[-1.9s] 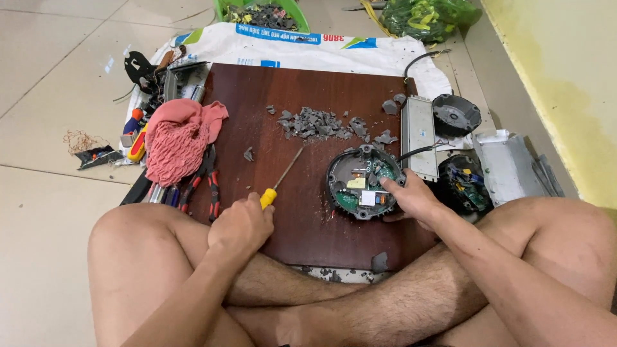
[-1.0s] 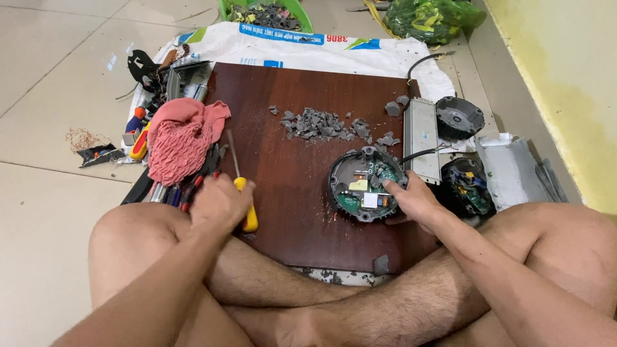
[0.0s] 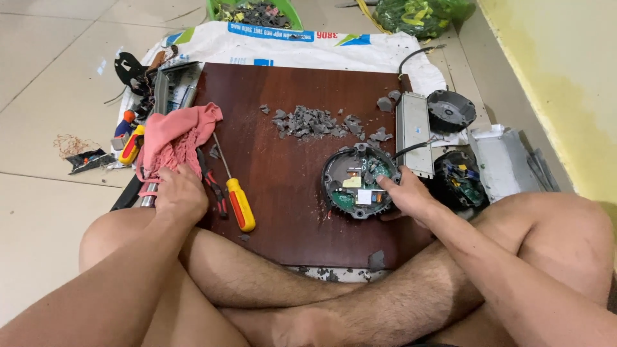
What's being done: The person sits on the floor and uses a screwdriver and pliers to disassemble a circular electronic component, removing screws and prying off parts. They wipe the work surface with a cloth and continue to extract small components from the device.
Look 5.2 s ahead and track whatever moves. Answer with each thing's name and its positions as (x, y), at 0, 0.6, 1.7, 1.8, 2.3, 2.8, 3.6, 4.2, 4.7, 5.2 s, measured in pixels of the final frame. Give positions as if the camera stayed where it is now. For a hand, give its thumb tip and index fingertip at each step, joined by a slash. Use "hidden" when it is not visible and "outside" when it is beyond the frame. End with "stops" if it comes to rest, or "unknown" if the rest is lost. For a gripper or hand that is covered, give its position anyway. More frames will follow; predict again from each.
red and black pliers: (209, 181) (233, 233) (217, 196) stops
pink cloth: (177, 142) (177, 153) (117, 130) (123, 142) (116, 169) stops
blue-handled screwdriver: hidden hidden (169, 192) (169, 192) (187, 189) (263, 203) (319, 206) hidden hidden (321, 208)
round black housing with green circuit board: (361, 181) (359, 180) (360, 181) (360, 181) (360, 181) (356, 184) (354, 186) (352, 191) (353, 189) (359, 187)
left hand: (195, 187)/(177, 172) (219, 216)/(205, 208) (84, 150)/(70, 167) (117, 154)/(95, 158) (179, 194)/(174, 190) (249, 207)/(252, 200) (305, 223)/(309, 221) (343, 254)/(343, 246) (357, 246)/(356, 234) (311, 221)/(319, 212)
right hand: (380, 178)/(388, 173) (372, 178)/(381, 174) (374, 177)/(382, 175) (374, 178)/(383, 176) (371, 181)/(383, 174) (378, 182)/(384, 169) (374, 157)/(394, 161) (370, 166)/(392, 166) (369, 166)/(391, 164) (376, 161)/(400, 161)

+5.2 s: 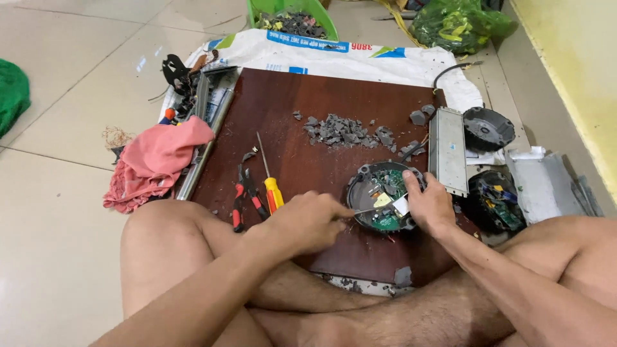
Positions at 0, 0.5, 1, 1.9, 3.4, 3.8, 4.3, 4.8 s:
blue-handled screwdriver: (349, 214) (364, 192) hidden hidden (307, 200) (306, 205) (303, 207) (299, 207)
left hand: (338, 227)/(347, 219) (352, 189)/(339, 186) (374, 251)/(372, 236) (368, 252)/(369, 237) (303, 205)/(311, 207) (308, 210)/(311, 214) (308, 213)/(309, 213) (305, 212)/(305, 212)
right hand: (405, 172)/(429, 173) (400, 176)/(418, 177) (395, 180)/(419, 178) (394, 179)/(415, 178) (384, 221)/(374, 214) (374, 227)/(373, 216) (492, 187)/(493, 189) (489, 191)/(493, 177)

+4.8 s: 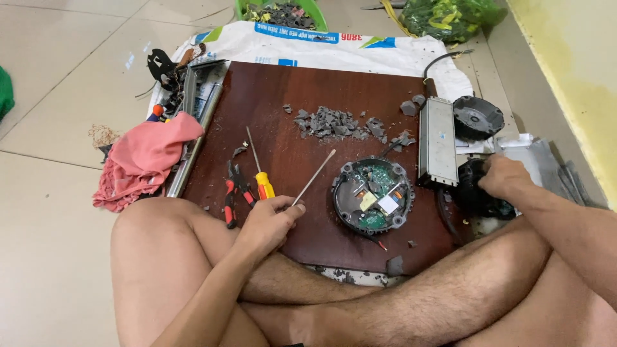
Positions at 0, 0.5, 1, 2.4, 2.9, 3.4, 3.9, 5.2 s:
blue-handled screwdriver: (295, 201) (297, 200) (294, 197) (348, 213) (340, 223) (334, 232) (345, 220) hidden
small yellow component: hidden (489, 179) (479, 172) (488, 177) stops
left hand: (301, 206)/(301, 206) (303, 206)/(304, 207) (299, 204)/(302, 204) (334, 227)/(338, 228) (350, 252)/(348, 250) (324, 233)/(333, 225) (337, 229)/(339, 224) (353, 209)/(351, 202)
right hand: (483, 180)/(487, 166) (502, 132)/(493, 133) (476, 183)/(476, 167) (395, 174)/(410, 173) (388, 172)/(401, 170) (394, 179)/(409, 174) (393, 178)/(411, 173) (394, 175)/(402, 173)

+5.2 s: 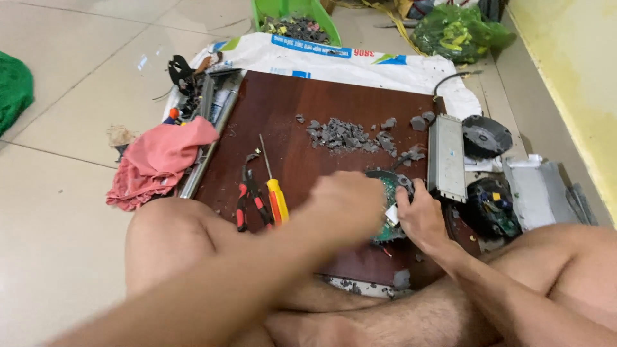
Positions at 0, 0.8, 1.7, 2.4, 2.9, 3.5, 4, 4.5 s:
blue-handled screwdriver: hidden (335, 191) (326, 187) (324, 200) (342, 213) (357, 225) (371, 237) (378, 234)
round black housing with green circuit board: (384, 204) (377, 197) (377, 193) (381, 194) (377, 204) (371, 213) (381, 210) (377, 211)
left hand: (362, 220)/(359, 212) (330, 192)/(342, 192) (325, 188)/(337, 191) (323, 198)/(338, 200) (332, 223)/(341, 210) (379, 280)/(378, 280) (359, 257)/(356, 257) (360, 247)/(357, 250)
right hand: (401, 188)/(409, 186) (401, 175)/(407, 186) (402, 168)/(408, 179) (406, 173)/(409, 187) (407, 184)/(414, 192) (411, 194)/(403, 209) (434, 187)/(421, 187) (418, 177)/(401, 195)

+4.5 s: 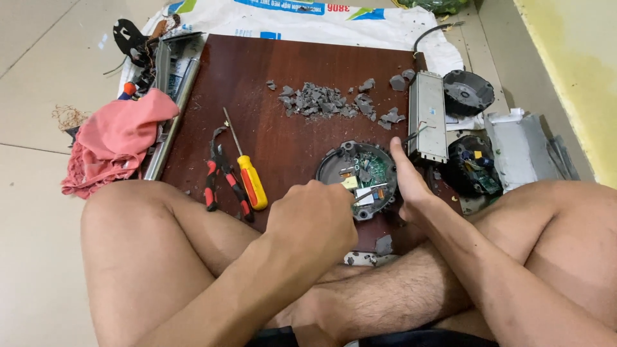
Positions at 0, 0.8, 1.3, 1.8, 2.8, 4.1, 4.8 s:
blue-handled screwdriver: (354, 202) hidden hidden (333, 197) (329, 201) (284, 179) (304, 145)
round black housing with green circuit board: (357, 179) (360, 192) (348, 182) (351, 185) (345, 179) (348, 181) (344, 122)
left hand: (335, 218)/(333, 221) (371, 189)/(364, 186) (367, 209)/(367, 200) (315, 197)/(333, 193) (317, 208)/(329, 203) (282, 184)/(286, 176) (309, 157)/(312, 149)
right hand: (397, 140)/(382, 161) (384, 149)/(366, 162) (379, 150)/(369, 162) (378, 148)/(368, 163) (385, 149)/(366, 159) (361, 213)/(364, 207) (397, 119)/(392, 123)

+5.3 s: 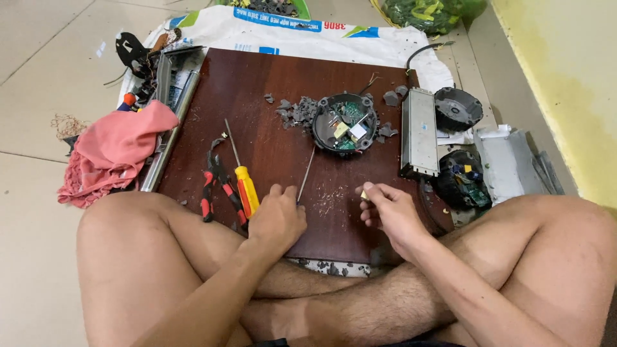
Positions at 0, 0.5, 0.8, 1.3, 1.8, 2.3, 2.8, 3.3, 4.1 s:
pink cloth: (113, 150) (107, 152) (98, 149) (47, 199) stops
small pale yellow transformer: (365, 195) (361, 200) (361, 202) (354, 205) (353, 205) (342, 214) (332, 226) stops
left hand: (299, 207)/(292, 196) (183, 140)/(175, 121) (141, 128)/(143, 124) (127, 155)/(119, 159) (219, 181)/(206, 184) (305, 197)/(304, 190) (329, 221)/(334, 221) (323, 221)/(324, 216) (330, 221)/(329, 216)
right hand: (369, 187)/(358, 195) (363, 192)/(354, 199) (363, 194)/(356, 202) (358, 197)/(357, 204) (356, 203)/(355, 204) (346, 211)/(345, 209) (340, 222)/(334, 223) (335, 226)/(332, 219) (336, 221)/(332, 229)

